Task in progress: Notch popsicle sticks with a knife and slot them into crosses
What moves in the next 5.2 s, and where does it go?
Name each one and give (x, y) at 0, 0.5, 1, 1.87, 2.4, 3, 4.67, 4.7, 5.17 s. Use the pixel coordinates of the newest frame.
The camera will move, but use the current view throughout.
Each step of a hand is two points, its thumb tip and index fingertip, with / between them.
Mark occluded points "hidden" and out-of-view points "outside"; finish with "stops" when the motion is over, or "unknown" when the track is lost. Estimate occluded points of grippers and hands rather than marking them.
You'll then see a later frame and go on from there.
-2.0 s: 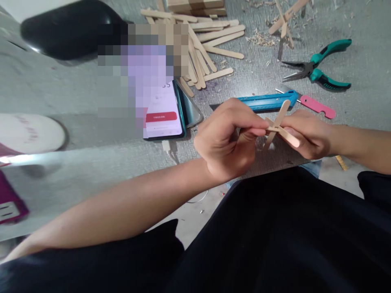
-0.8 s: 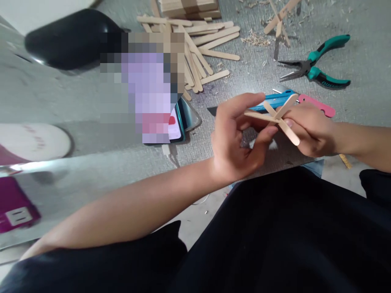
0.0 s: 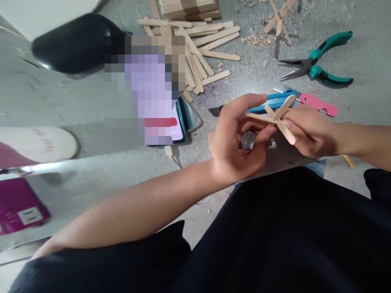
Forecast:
notched wooden popsicle stick: (277, 119) (278, 120) (277, 121) (274, 110) (270, 100) (277, 120) (279, 119) (278, 116) (262, 95)
two-stick wooden cross: (278, 122) (278, 123) (277, 124) (274, 115) (271, 101) (276, 122) (280, 121) (279, 119) (262, 100)
left hand: (278, 133)/(265, 98) (275, 133)/(266, 93) (280, 136)/(257, 85) (274, 125)/(253, 79) (277, 109)/(273, 115) (295, 133)/(270, 138) (283, 129)/(278, 134) (281, 127)/(277, 132) (267, 109)/(267, 113)
right hand: (278, 129)/(271, 142) (280, 130)/(267, 139) (277, 131)/(261, 131) (280, 104)/(281, 121) (278, 106)/(278, 111) (282, 128)/(275, 131) (279, 120)/(275, 111) (280, 116)/(278, 106) unknown

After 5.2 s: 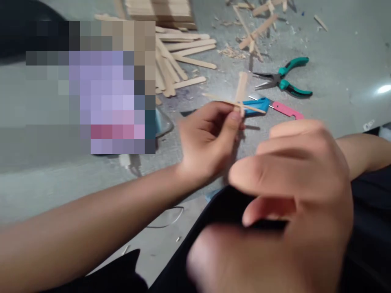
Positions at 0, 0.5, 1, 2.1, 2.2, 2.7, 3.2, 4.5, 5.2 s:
notched wooden popsicle stick: (239, 102) (241, 100) (243, 104) (239, 127) (239, 127) (242, 116) (226, 110) (222, 108) (242, 121)
two-stick wooden cross: (239, 106) (241, 99) (240, 99) (243, 124) (243, 125) (248, 112) (260, 58) (240, 153) (240, 153)
pink-handled knife: (278, 107) (278, 107) (278, 107) (278, 107) (278, 107) (278, 107) (278, 107) (281, 89) (256, 123)
left hand: (244, 113)/(245, 118) (246, 109)/(243, 122) (241, 109)/(239, 114) (251, 144)/(249, 116) (253, 144)/(251, 115) (248, 119)/(244, 125) (236, 106)/(233, 120) (228, 111)/(233, 127) (251, 126)/(242, 140)

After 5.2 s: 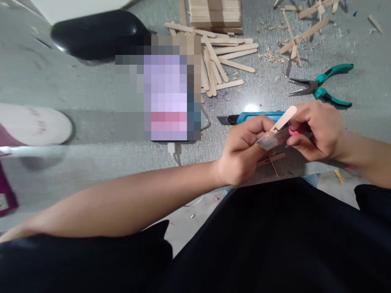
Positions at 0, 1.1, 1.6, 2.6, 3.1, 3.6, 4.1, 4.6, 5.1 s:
notched wooden popsicle stick: (275, 129) (271, 126) (270, 123) (271, 130) (270, 129) (269, 130) (272, 126) (271, 127) (274, 132)
left hand: (285, 137)/(271, 147) (284, 136)/(267, 141) (282, 130)/(270, 146) (290, 134)/(277, 147) (289, 134)/(277, 147) (290, 135)/(276, 149) (286, 126)/(276, 145) (294, 132)/(277, 148) (293, 134)/(284, 146)
right hand: (281, 147)/(290, 135) (280, 147)/(275, 130) (282, 140)/(275, 130) (281, 148)/(270, 133) (283, 143)/(267, 127) (283, 141)/(268, 127) (287, 142)/(268, 127) (285, 136)/(269, 129) (285, 146)/(271, 133)

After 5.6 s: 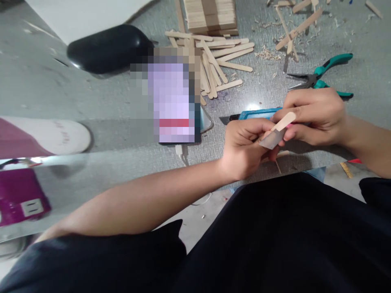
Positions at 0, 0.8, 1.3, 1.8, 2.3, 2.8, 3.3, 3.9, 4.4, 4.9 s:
notched wooden popsicle stick: (274, 130) (249, 103) (246, 111) (256, 125) (269, 119) (273, 121) (277, 124) (277, 126) stops
two-stick wooden cross: (276, 160) (276, 160) (274, 154) (302, 96) hidden hidden (285, 125) (283, 129) (287, 130) (286, 130)
pink-handled knife: (286, 129) (285, 84) (284, 95) stops
left hand: (299, 136)/(282, 150) (262, 105)/(264, 121) (256, 117)/(260, 126) (256, 126)/(267, 139) (270, 125)/(277, 129) (271, 127)/(279, 131) (273, 127)/(272, 142) (275, 130)/(273, 143) (280, 134)/(278, 152) (280, 131)/(276, 152)
right hand: (286, 138)/(272, 131) (286, 90)/(275, 73) (278, 153)/(286, 152) (294, 102)/(302, 109) (301, 102)/(303, 112) (302, 103)/(306, 113) (275, 133)/(285, 143) (277, 140)/(270, 139) (278, 137)/(280, 142) unknown

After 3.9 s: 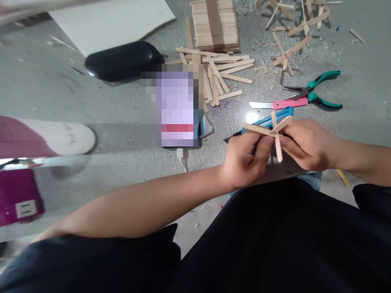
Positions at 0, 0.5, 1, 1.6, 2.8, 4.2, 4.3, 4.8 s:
two-stick wooden cross: (276, 135) (280, 136) (279, 136) (280, 128) (272, 127) (274, 127) (273, 128) (271, 131)
left hand: (271, 136)/(269, 148) (276, 140)/(274, 156) (275, 137)/(272, 157) (270, 139)/(267, 131) (276, 137)/(282, 129) (277, 138)/(283, 128) (278, 137)/(282, 129) (280, 139)/(278, 134)
right hand: (273, 145)/(267, 144) (274, 143)/(276, 147) unknown

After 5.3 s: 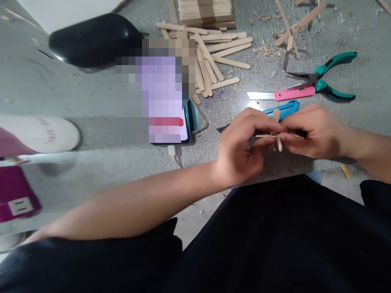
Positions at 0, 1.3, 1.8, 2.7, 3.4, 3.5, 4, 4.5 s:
notched wooden popsicle stick: (277, 137) (274, 141) (282, 124) (279, 138) (276, 133) (275, 136) (276, 142) (278, 137)
two-stick wooden cross: (276, 134) (273, 138) (282, 127) (280, 141) (275, 128) (274, 130) (275, 137) (276, 130)
left hand: (285, 143)/(283, 135) (270, 145)/(285, 137) (277, 142)/(278, 130) (271, 145)/(270, 157) (270, 133)/(270, 148) (272, 136)/(268, 152) (275, 143)/(274, 156) (276, 131)/(267, 152)
right hand: (271, 144)/(292, 146) (272, 147)/(285, 149) (282, 131)/(286, 136) (279, 148)/(285, 147) (283, 139)/(273, 131) (285, 139)/(270, 137) (280, 145)/(270, 140) (277, 137)/(281, 131)

